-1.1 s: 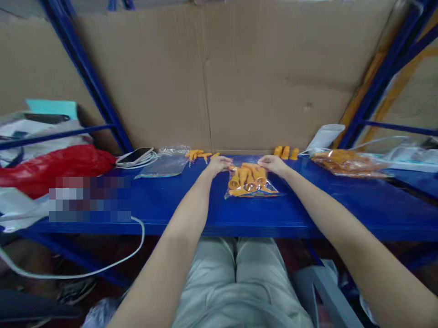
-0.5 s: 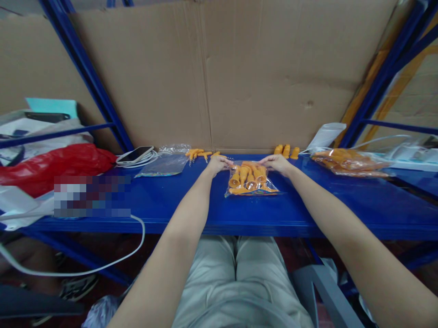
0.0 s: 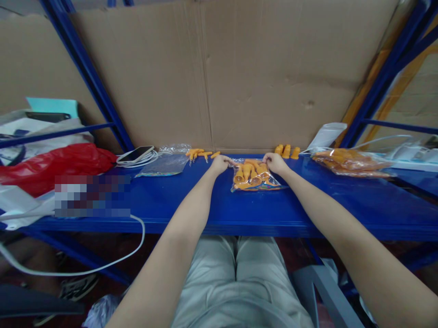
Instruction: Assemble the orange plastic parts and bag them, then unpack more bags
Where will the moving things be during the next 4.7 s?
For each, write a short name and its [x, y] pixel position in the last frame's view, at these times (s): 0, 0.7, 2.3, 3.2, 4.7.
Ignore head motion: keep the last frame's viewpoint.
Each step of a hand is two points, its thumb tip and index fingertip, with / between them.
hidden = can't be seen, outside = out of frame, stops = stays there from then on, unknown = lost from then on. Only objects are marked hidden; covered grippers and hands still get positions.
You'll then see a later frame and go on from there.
left hand: [225, 166]/[235, 165] [237, 167]/[235, 164] [229, 167]/[230, 168] [232, 165]/[231, 165] [230, 172]/[237, 176]

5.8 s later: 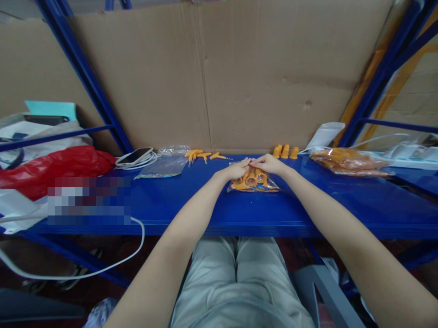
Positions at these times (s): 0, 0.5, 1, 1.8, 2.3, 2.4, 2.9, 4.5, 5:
clear bag of orange parts: [253, 179] [254, 177] [253, 179] [253, 181] [250, 177] [250, 177] [250, 178] [249, 171] [250, 172]
left hand: [248, 166]/[252, 161] [247, 168]/[251, 164] [248, 168]/[248, 156] [251, 167]/[246, 163] [248, 164]/[239, 161] [248, 164]/[238, 162] [248, 166]/[250, 164] [239, 161]/[238, 165] [236, 158]/[233, 166]
right hand: [249, 165]/[249, 168] [262, 143]/[260, 152] [247, 166]/[246, 160] [247, 167]/[248, 161] [249, 161]/[246, 160] [249, 162]/[246, 161] [250, 162]/[247, 166] [258, 160]/[252, 159] [260, 160]/[256, 163]

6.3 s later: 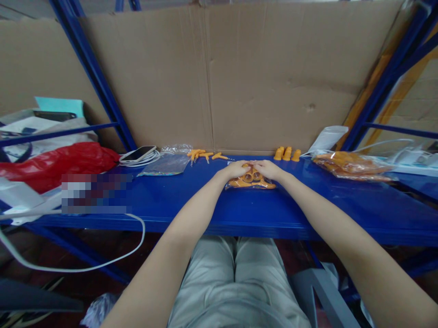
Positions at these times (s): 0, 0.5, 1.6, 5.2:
clear bag of orange parts: [251, 177] [250, 176] [252, 183] [350, 157]
left hand: [249, 167]/[251, 164] [249, 167]/[244, 166] [252, 170]/[252, 172] [236, 163]/[235, 169]
right hand: [254, 165]/[246, 164] [261, 161]/[259, 167] [255, 163]/[258, 170] unknown

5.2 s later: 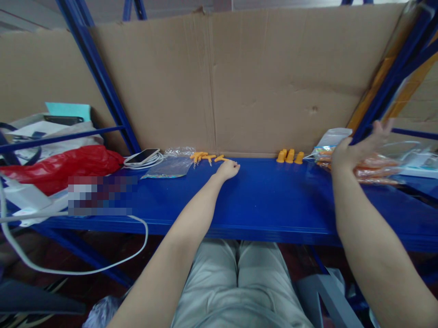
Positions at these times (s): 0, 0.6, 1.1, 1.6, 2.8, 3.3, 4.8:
orange T-handle corkscrew: [220, 159] [220, 159] [220, 159] [221, 158] [237, 167] [237, 173] [234, 164]
left hand: [239, 165]/[238, 171] [220, 168]/[218, 161] [229, 165]/[230, 161] [230, 161]/[232, 157] [230, 168]/[231, 165] [233, 176]/[232, 173] [233, 169]/[231, 165]

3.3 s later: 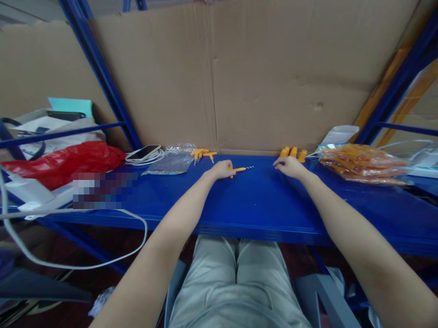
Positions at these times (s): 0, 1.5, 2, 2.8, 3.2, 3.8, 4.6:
orange T-handle corkscrew: [237, 170] [234, 161] [234, 166] [235, 165] stops
orange tapered plastic sleeve: [302, 156] [302, 156] [303, 155] [303, 155] [307, 157] [303, 146] [265, 163]
left hand: [233, 173]/[232, 170] [234, 166]/[231, 162] [233, 168]/[233, 164] [234, 167]/[232, 164] [234, 167]/[232, 165] [235, 167]/[233, 162] [237, 167]/[236, 161]
right hand: [276, 165]/[270, 166] [292, 164]/[294, 157] unknown

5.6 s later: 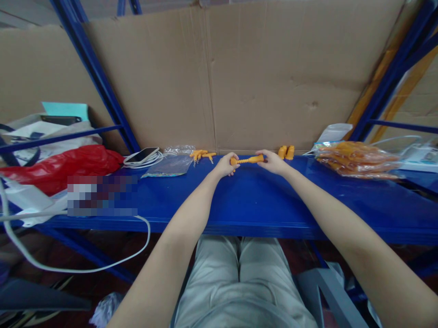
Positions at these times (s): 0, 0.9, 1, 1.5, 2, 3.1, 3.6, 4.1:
right hand: [258, 163]/[253, 154] [255, 153]/[259, 164] [255, 154]/[259, 163] [255, 155]/[259, 167] [258, 153]/[257, 162] [256, 156]/[257, 167] stops

